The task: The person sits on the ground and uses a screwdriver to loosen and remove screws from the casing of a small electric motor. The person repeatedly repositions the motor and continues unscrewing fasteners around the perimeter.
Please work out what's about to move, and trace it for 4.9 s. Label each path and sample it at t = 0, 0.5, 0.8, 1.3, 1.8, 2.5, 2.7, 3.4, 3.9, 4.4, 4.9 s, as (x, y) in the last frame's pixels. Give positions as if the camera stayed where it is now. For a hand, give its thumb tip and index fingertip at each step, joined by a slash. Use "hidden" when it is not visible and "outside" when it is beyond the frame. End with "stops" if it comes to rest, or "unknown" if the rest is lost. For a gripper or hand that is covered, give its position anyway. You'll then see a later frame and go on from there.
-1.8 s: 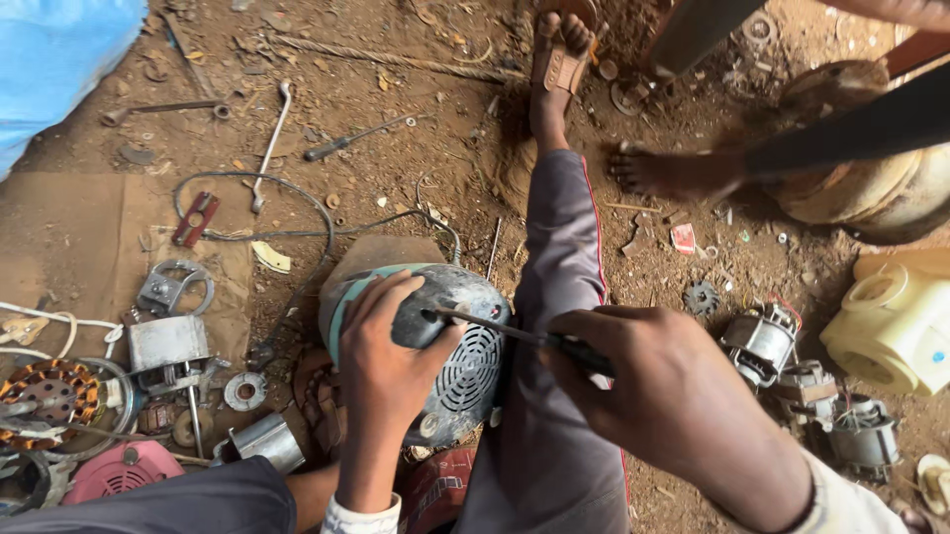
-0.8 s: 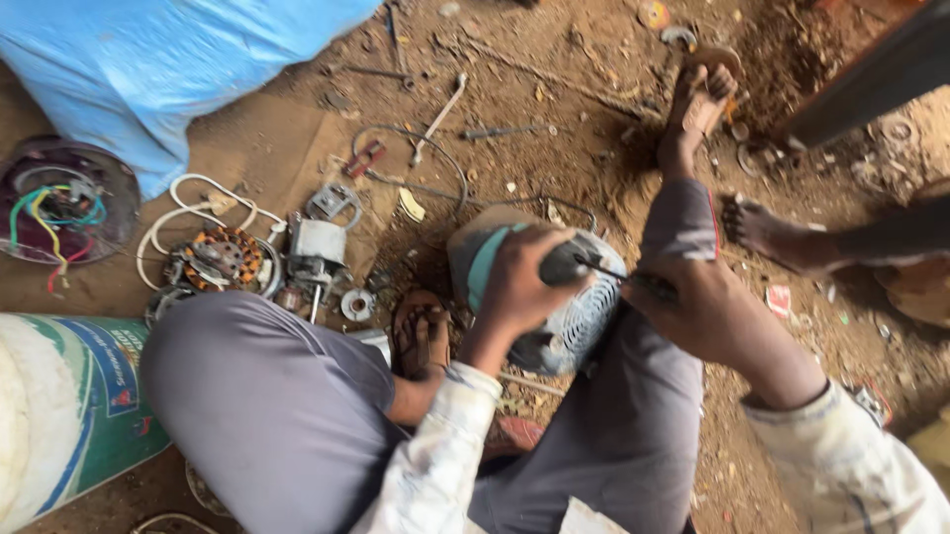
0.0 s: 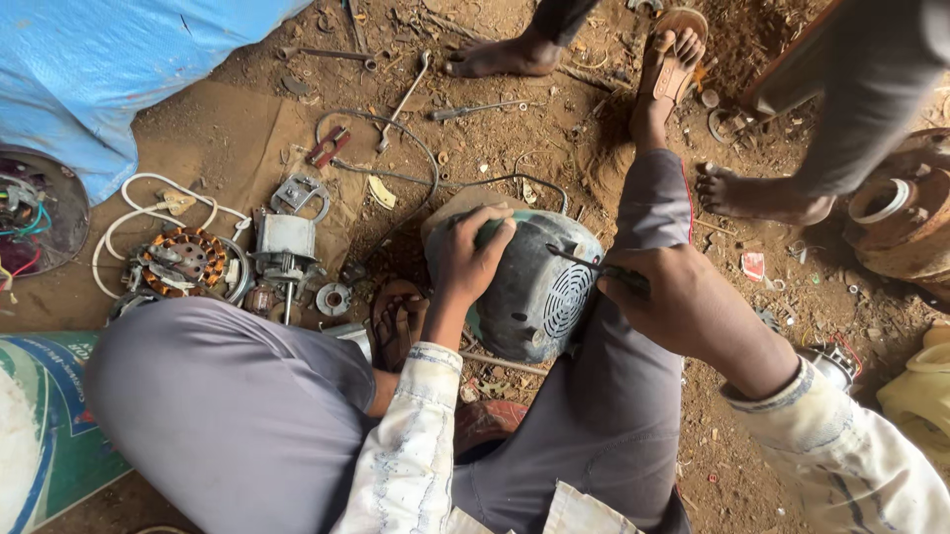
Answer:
left hand: (511, 220)/(508, 210) (513, 219)/(505, 217) (523, 222)/(506, 219) (530, 221)/(540, 212) (525, 215)/(540, 209) (528, 214)/(538, 210) (530, 213)/(539, 211) (539, 221)/(547, 211) (542, 226)/(544, 214) (542, 227)/(545, 216) (541, 219)/(542, 208)
right hand: (608, 287)/(608, 281) (609, 288)/(606, 284) (603, 289)/(599, 285) (606, 290)/(598, 283) (604, 296)/(597, 275) (618, 290)/(597, 274) (613, 273)/(590, 299) (618, 304)/(601, 267) (608, 276)/(585, 298) (616, 301)/(603, 272) (613, 283)/(599, 278)

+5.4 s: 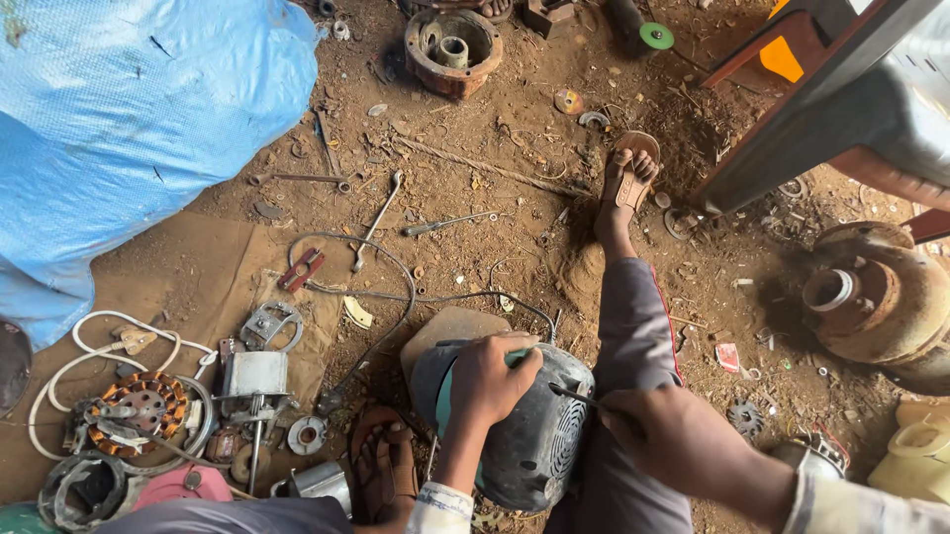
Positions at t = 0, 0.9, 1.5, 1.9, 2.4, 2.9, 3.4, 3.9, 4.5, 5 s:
screwdriver with dark green handle: (606, 408) (637, 410) (615, 431) (612, 411) (583, 396) (590, 398) (584, 392) (571, 404) (588, 395) (587, 395)
left hand: (535, 350)/(535, 336) (508, 324)/(508, 318) (486, 330)/(491, 319) (494, 332)/(496, 320) (501, 331)/(512, 323) (505, 339)/(522, 325) (508, 337)/(522, 327) stops
right hand: (610, 422)/(602, 413) (649, 440)/(658, 402) (633, 473)/(631, 430) (632, 439)/(629, 413) (586, 415)/(590, 400) (594, 398)/(583, 409) (585, 409)/(596, 414) (590, 429)/(568, 386) (587, 403)/(589, 405) (589, 403)/(589, 418)

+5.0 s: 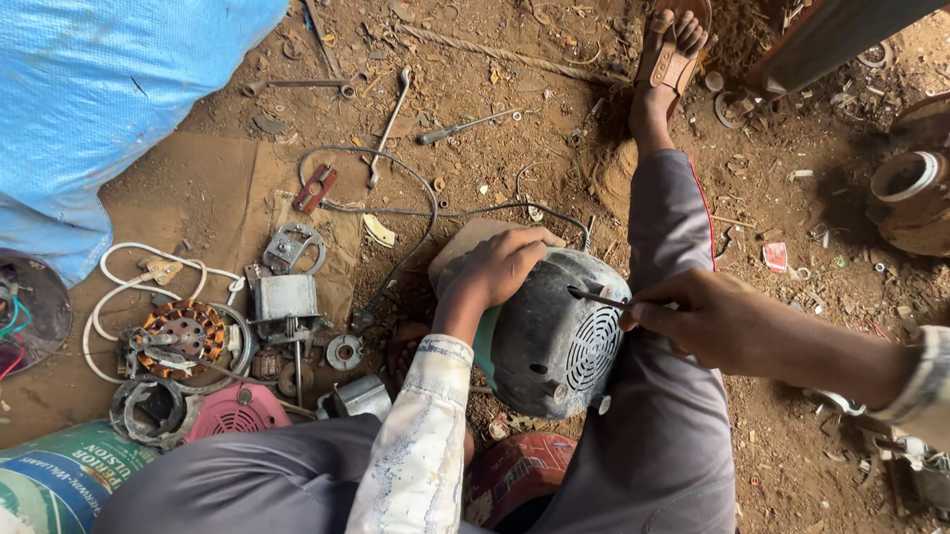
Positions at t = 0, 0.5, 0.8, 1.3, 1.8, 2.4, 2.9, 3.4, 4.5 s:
grey and teal motor casing: (543, 325) (533, 336) stops
right hand: (632, 315)/(630, 331) (616, 315)/(604, 334) (628, 328)/(626, 321) (629, 339)/(619, 320) (621, 324)/(602, 338) (642, 333)/(620, 289) (636, 331)/(611, 315) (624, 329)/(604, 317) (627, 313)/(609, 327)

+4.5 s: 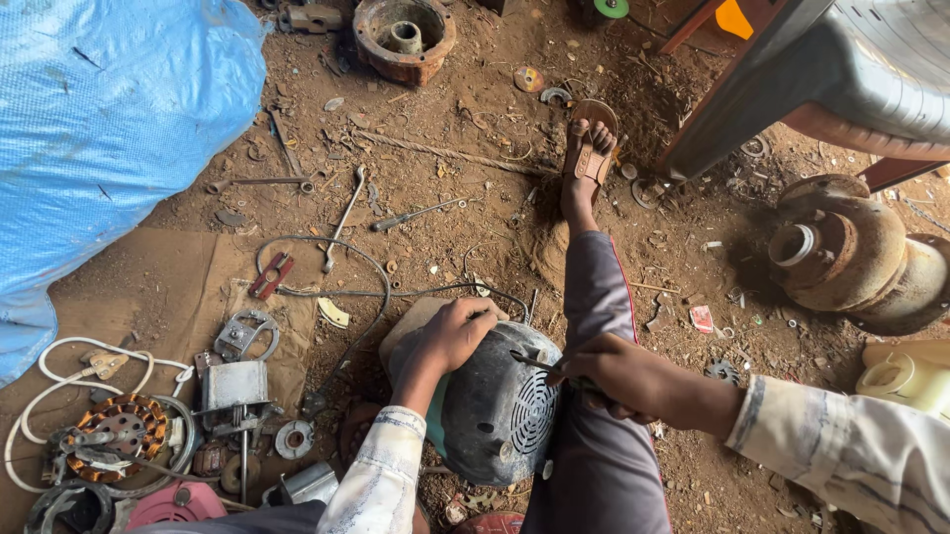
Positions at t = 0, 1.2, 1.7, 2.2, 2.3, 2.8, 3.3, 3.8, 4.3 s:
screwdriver with dark green handle: (561, 372) (562, 366) (570, 368) (560, 367) (559, 367) (594, 392) (607, 423) (584, 421) (650, 418)
left hand: (494, 315)/(501, 316) (499, 314)/(502, 323) (494, 312)/(492, 312) (500, 326)/(496, 327) (500, 326)/(494, 328) (478, 329)/(482, 325) (442, 328)/(449, 325) (427, 330)/(438, 325) (435, 324)/(443, 325)
right hand: (570, 370)/(556, 385) (572, 379)/(555, 354) (571, 364)/(582, 381) (581, 372)/(563, 345) (574, 379)/(560, 350) (614, 417)/(605, 388) (615, 452)/(612, 420) (593, 451)/(590, 418) (663, 441)/(638, 433)

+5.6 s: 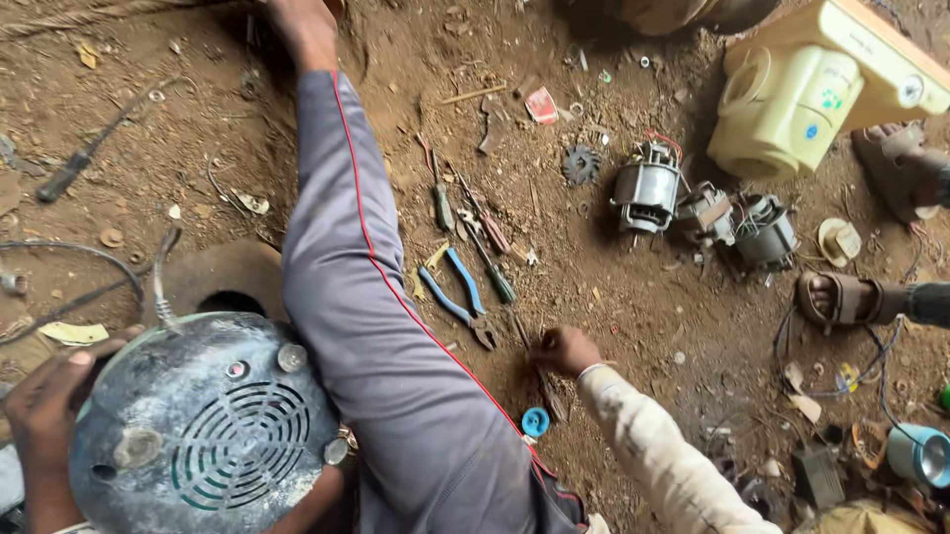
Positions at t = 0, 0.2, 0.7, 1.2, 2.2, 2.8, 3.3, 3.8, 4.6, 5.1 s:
grey and teal motor casing: (205, 423) (201, 427) (184, 431) (193, 428) (218, 426) (213, 432) (184, 454) (179, 444) (175, 450) (183, 432)
long screwdriver with brown handle: (537, 368) (537, 367) (546, 319) (537, 305) (302, 470) (200, 525) outside (260, 418) (245, 402) (224, 426)
left hand: (81, 359)/(117, 350) (79, 362)/(116, 351) (63, 363)/(109, 354) (69, 360)/(113, 347) (53, 375)/(93, 361) (51, 358)/(121, 353) (49, 363)/(104, 386) (72, 345)/(107, 385) (91, 353)/(113, 369) (88, 340)/(112, 354)
right hand: (511, 344)/(529, 341) (511, 362)/(521, 352) (541, 313)/(526, 307) (541, 308)/(522, 312) (345, 508)/(341, 456) outside/(212, 531) outside (254, 449)/(278, 417) (276, 451)/(242, 398) (215, 438)/(259, 453)

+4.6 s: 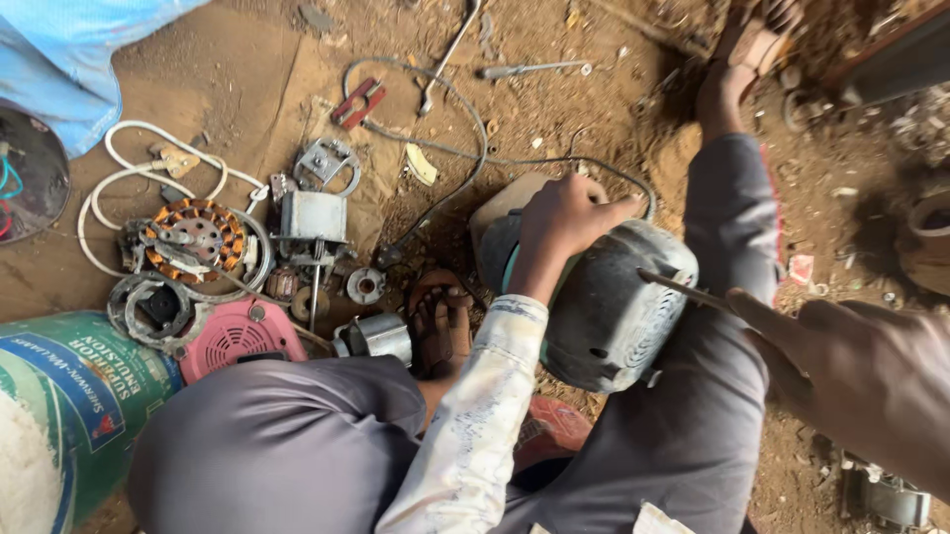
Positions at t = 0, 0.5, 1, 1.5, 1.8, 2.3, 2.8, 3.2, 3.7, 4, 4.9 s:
grey and teal motor casing: (597, 300) (586, 292) (594, 293) (586, 290) (587, 291) (588, 291) (591, 292) (595, 296) (617, 305) (618, 297) (616, 285)
long screwdriver with brown handle: (735, 309) (728, 314) (723, 303) (741, 309) (753, 308) (726, 317) (731, 308) (721, 339) (715, 390) (778, 432) (792, 364)
left hand: (637, 205)/(599, 221) (613, 193)/(586, 209) (628, 204)/(597, 215) (621, 202)/(592, 210) (621, 202)/(594, 211) (623, 203)/(599, 213) (628, 206)/(600, 218) (631, 198)/(607, 199) (642, 221)/(624, 212) (643, 201)/(629, 191) (650, 183)/(644, 165)
right hand: (756, 355)/(741, 305) (747, 318)/(731, 348) (753, 344)/(731, 289) (762, 332)/(785, 345) (756, 333)/(754, 307) (746, 320)/(746, 348) (771, 345)/(733, 285) (706, 370)/(724, 313) (766, 453)/(740, 382) (826, 491)/(809, 430) (811, 414)/(817, 358)

